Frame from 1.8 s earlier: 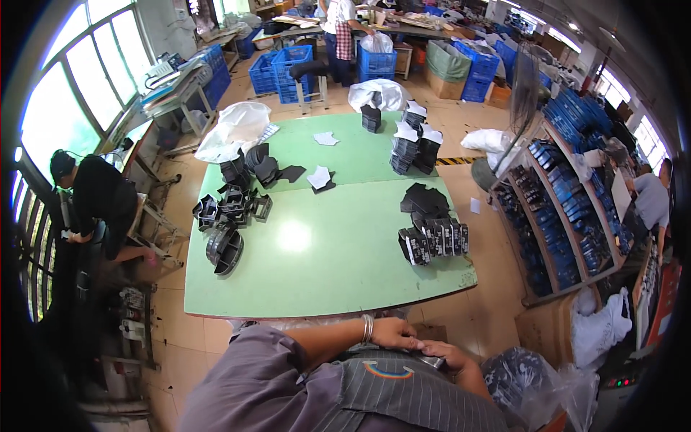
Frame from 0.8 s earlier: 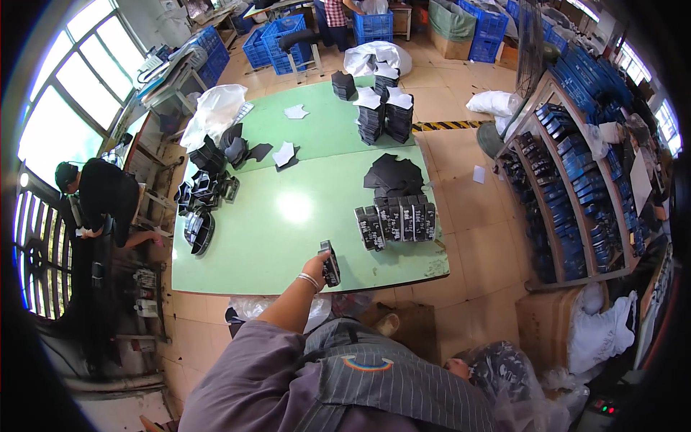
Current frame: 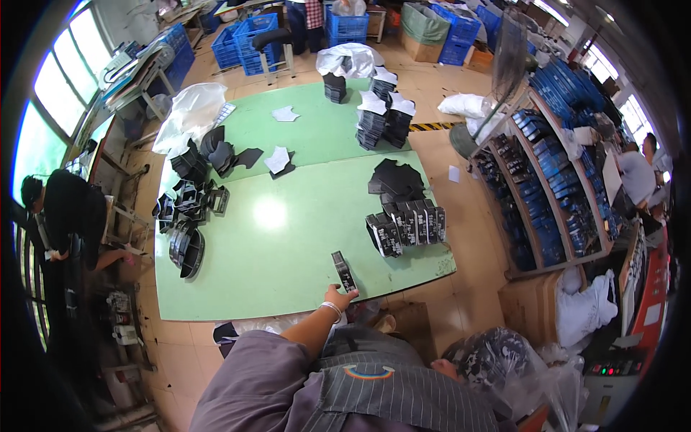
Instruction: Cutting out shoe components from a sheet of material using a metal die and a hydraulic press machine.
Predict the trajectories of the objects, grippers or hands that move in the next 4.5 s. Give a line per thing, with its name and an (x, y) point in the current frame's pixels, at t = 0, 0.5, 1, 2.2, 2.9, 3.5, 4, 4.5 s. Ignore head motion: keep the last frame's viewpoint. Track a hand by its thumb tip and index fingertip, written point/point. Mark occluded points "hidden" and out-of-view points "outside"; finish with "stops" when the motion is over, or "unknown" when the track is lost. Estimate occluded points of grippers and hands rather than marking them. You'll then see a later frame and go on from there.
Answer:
dark metal cutting die with white markings: (343, 271) (339, 265) (357, 227) (352, 241) stops
small bunch of white and black cut pieces: (279, 162) (279, 162) (279, 162) (279, 162) (262, 152) (236, 130) stops
left hand: (357, 291)/(335, 285) (358, 282)/(332, 263) (374, 248)/(353, 228) (229, 281)/(212, 283) (227, 281)/(211, 281) (236, 283)/(218, 284) stops
right hand: (430, 366)/(433, 365) (428, 368)/(429, 366) (449, 358)/(449, 359) (315, 239)/(316, 229) (280, 160)/(279, 157) (263, 189)/(263, 176) (265, 189)/(265, 177) (296, 334)/(294, 313)

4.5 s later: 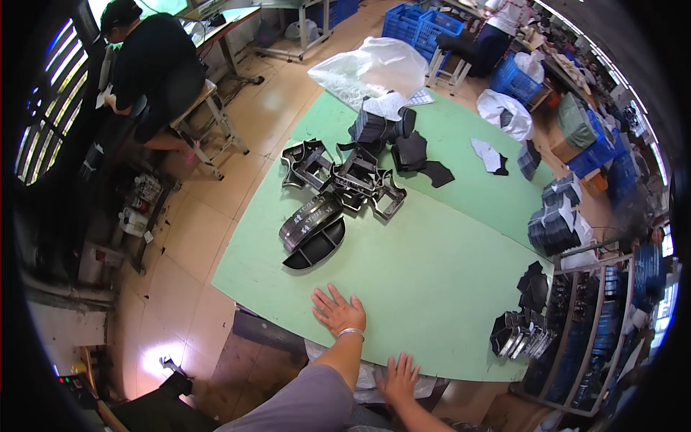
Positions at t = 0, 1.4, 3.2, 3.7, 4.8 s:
left hand: (353, 298)/(328, 285) (260, 354)/(262, 350) (302, 398)/(292, 381) (299, 355)/(302, 352) outside
right hand: (381, 379)/(393, 358) outside outside outside unknown

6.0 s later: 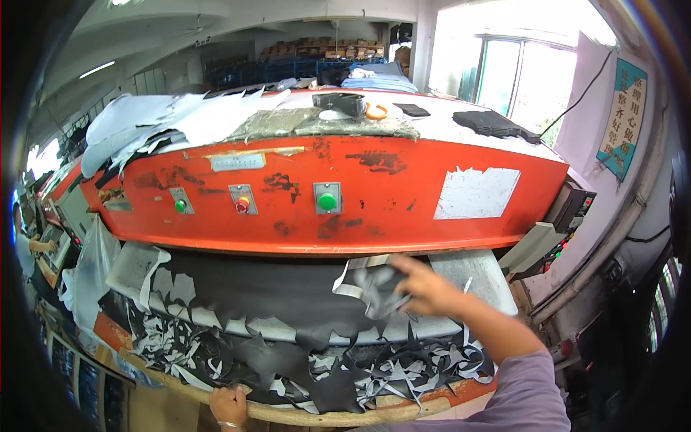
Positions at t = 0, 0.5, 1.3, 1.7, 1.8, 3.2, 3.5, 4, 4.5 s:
angular metal cutting die with crossbars: (373, 285) (322, 364) (319, 350) (310, 345) (306, 339) (202, 262) (211, 268) (211, 268) (207, 276)
left hand: (241, 391)/(237, 397) (248, 392)/(241, 398) (220, 294)/(226, 279) (212, 305)/(219, 293) (212, 314)/(219, 299) (190, 281)/(192, 263) (190, 278)/(193, 261) (192, 281)/(196, 265) (193, 285)/(192, 266)
right hand: (403, 309)/(402, 292) (346, 384)/(347, 353) (335, 372)/(339, 350) (332, 366)/(335, 344) (327, 361)/(333, 338) (212, 290)/(218, 279) (247, 292)/(250, 278) (236, 299)/(257, 284) (223, 296)/(231, 288)

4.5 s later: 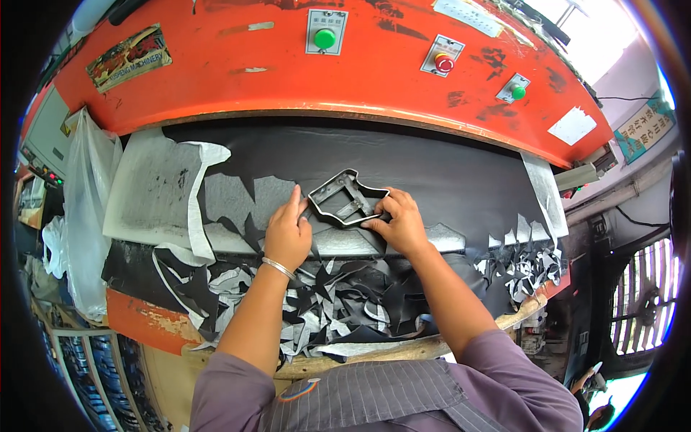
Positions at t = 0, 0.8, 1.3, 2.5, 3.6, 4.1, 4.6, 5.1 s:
angular metal cutting die with crossbars: (347, 201) (346, 197) (351, 184) (343, 199) hidden hidden (348, 232) (378, 307)
sliding press table with wooden handle bar: (340, 251) (340, 251) (340, 251) (340, 251) (340, 251) (363, 245) (374, 281) (374, 281)
left hand: (302, 220)/(297, 186) (309, 221)/(308, 188) (300, 212)/(298, 179) (308, 223)/(300, 188) (396, 244)/(375, 261) (385, 345)/(376, 349) (362, 315)/(361, 303) (346, 297)/(334, 250)
right hand: (366, 225)/(380, 211) (359, 230)/(380, 198) (358, 219)/(380, 183) (361, 231)/(368, 189) (532, 204)/(550, 184) (412, 359)/(417, 340) (339, 267)/(344, 245) (367, 343)/(373, 307)

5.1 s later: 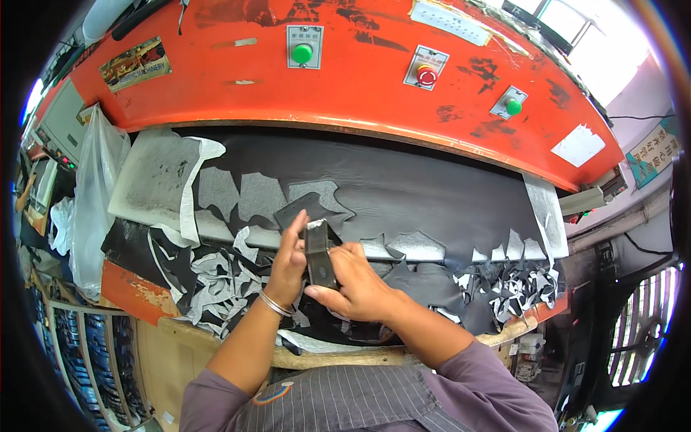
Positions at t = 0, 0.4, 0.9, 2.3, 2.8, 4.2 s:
angular metal cutting die with crossbars: (318, 255) (383, 200) (388, 210) (374, 205) (374, 204) hidden
sliding press table with wooden handle bar: (345, 254) (345, 254) (345, 254) (345, 254) (345, 254) (322, 297)
black cut shoe piece: (302, 211) (319, 221) (272, 281) (261, 278) stops
left hand: (296, 247)/(300, 213) (310, 217)/(291, 199) (262, 286)/(246, 272) (329, 218)/(336, 190) (330, 216)/(336, 188) (348, 409)/(337, 409)
right hand: (311, 296)/(323, 264) (370, 231)/(377, 212) (369, 198)/(358, 194) (399, 238)/(399, 197) (398, 235)/(402, 196) (362, 420)/(369, 401)

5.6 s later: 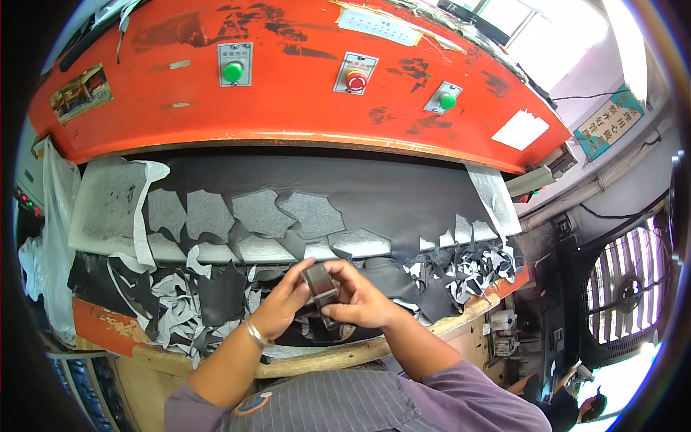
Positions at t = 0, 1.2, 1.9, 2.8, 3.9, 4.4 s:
angular metal cutting die with crossbars: (321, 289) (378, 210) (374, 206) hidden (393, 199) (388, 227)
sliding press table with wooden handle bar: (313, 257) (313, 257) (313, 257) (313, 257) (357, 249) (382, 258)
left hand: (308, 289)/(310, 261) (356, 239)/(356, 224) (352, 238)/(352, 218) (255, 175)/(258, 175) (395, 343)/(388, 327) (413, 270)/(366, 243)
right hand: (326, 311)/(319, 269) (390, 251)/(399, 206) (386, 233)/(394, 198) (520, 146)/(537, 137) (408, 317)/(401, 303) (401, 255)/(403, 245)

